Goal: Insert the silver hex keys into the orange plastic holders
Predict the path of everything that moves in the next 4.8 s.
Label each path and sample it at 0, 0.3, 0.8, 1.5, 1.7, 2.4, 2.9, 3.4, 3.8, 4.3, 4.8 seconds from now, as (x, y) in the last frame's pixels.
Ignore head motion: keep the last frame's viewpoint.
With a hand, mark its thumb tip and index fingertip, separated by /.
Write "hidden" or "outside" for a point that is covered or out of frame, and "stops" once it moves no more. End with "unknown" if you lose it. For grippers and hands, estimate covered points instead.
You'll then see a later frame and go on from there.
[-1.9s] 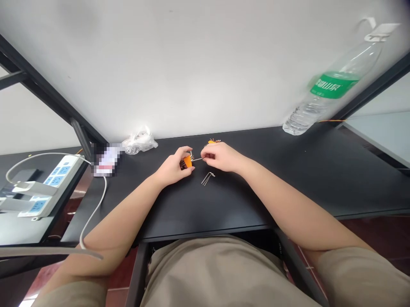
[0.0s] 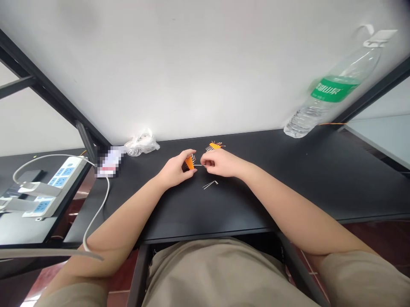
silver hex key: (208, 184) (208, 184) (208, 184) (209, 182) (206, 177) (200, 163) (199, 165) (197, 160) (196, 157) hidden hidden
silver hex key: (209, 185) (209, 185) (209, 185) (209, 185) (209, 185) (205, 171) (204, 171) (205, 170) (204, 170) hidden hidden
left hand: (194, 172)/(195, 153) (196, 174)/(197, 155) (197, 166)/(192, 151) (194, 161)/(188, 151) (194, 161)/(188, 151) (197, 169)/(192, 153) (198, 171)/(194, 154) (198, 171)/(196, 155) (198, 165)/(193, 151) (196, 163)/(192, 151) (192, 158)/(186, 147)
right hand: (211, 168)/(208, 169) (207, 163)/(205, 169) (199, 162)/(194, 164) (220, 182)/(218, 184) (219, 179)/(218, 180) (213, 169)/(212, 169) (209, 167)/(211, 171) (202, 158)/(196, 161) (199, 153)/(191, 150) (196, 156)/(187, 154) (195, 162)/(186, 156)

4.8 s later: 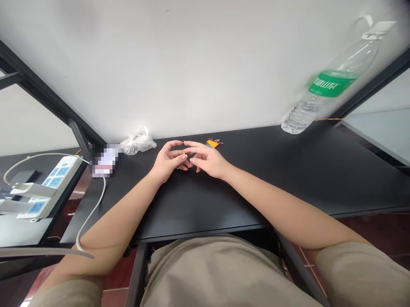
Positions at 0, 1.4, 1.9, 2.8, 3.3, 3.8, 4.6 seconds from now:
orange plastic hex key holder: (213, 144) (213, 144) (213, 144) (213, 144) (210, 143) (200, 157) (190, 166)
bunch of silver hex keys: (207, 146) (207, 146) (207, 146) (207, 146) (207, 148) (195, 160) (188, 169)
left hand: (188, 156)/(183, 145) (190, 167)/(189, 151) (192, 169)/(190, 152) (193, 171)/(193, 152) (190, 169)/(189, 155) (184, 162)/(184, 148) (193, 170)/(192, 165)
right hand: (191, 160)/(183, 154) (203, 166)/(203, 168) (204, 164)/(204, 168) (192, 167)/(194, 165) (212, 144)/(211, 141) (207, 158)/(202, 156) (192, 164)/(195, 164)

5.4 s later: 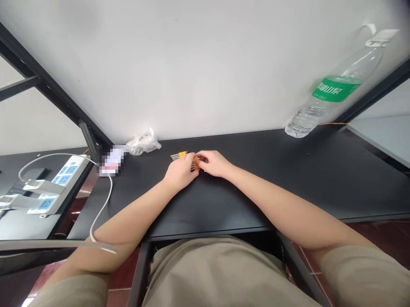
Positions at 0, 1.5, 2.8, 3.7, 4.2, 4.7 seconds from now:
orange plastic hex key holder: (196, 163) (197, 164) (189, 166) (189, 166) (198, 175) (199, 175)
bunch of silver hex keys: (193, 166) (201, 160) (207, 165) (205, 171) (207, 175) (207, 175)
left hand: (196, 169)/(196, 158) (199, 169)/(195, 167) (194, 171)/(186, 170) (194, 171)/(187, 170) (200, 183)/(204, 170) (200, 182)/(205, 169)
right hand: (198, 161)/(197, 161) (203, 159)/(205, 157) (214, 163)/(206, 156) (214, 166)/(207, 167) (214, 167)/(213, 172) (211, 168)/(208, 171)

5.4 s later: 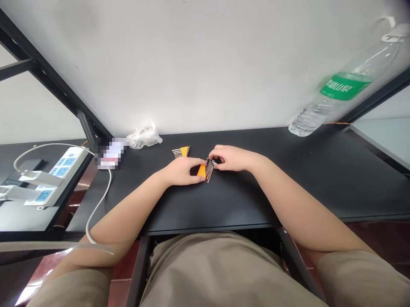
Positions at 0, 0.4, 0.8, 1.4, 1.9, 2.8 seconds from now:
orange plastic hex key holder: (202, 171) (200, 168) (197, 160) (194, 153) (194, 154) (193, 158)
bunch of silver hex keys: (209, 170) (208, 166) (208, 162) stops
silver hex key: hidden hidden (214, 168) (209, 150) (209, 150) (198, 162)
left hand: (202, 179)/(209, 165) (202, 176)/(207, 163) (200, 168)/(200, 154) (198, 161)/(197, 148) (198, 161)/(196, 148) (195, 165)/(197, 151)
right hand: (218, 167)/(212, 164) (216, 166)/(218, 164) (222, 165)/(219, 162) (219, 149)/(215, 148) (219, 149)/(215, 148) (215, 164)/(214, 167)

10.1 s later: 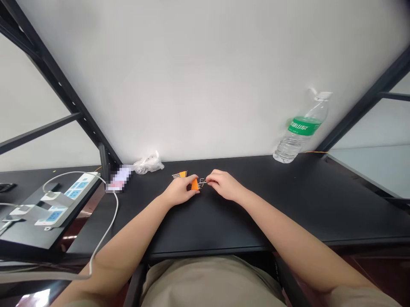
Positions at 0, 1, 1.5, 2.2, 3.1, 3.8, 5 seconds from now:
right hand: (211, 183)/(207, 186) (209, 183)/(203, 186) (208, 185)/(203, 187) (213, 184)/(206, 183) (213, 188)/(212, 188) (209, 185)/(205, 190) (203, 182)/(197, 183)

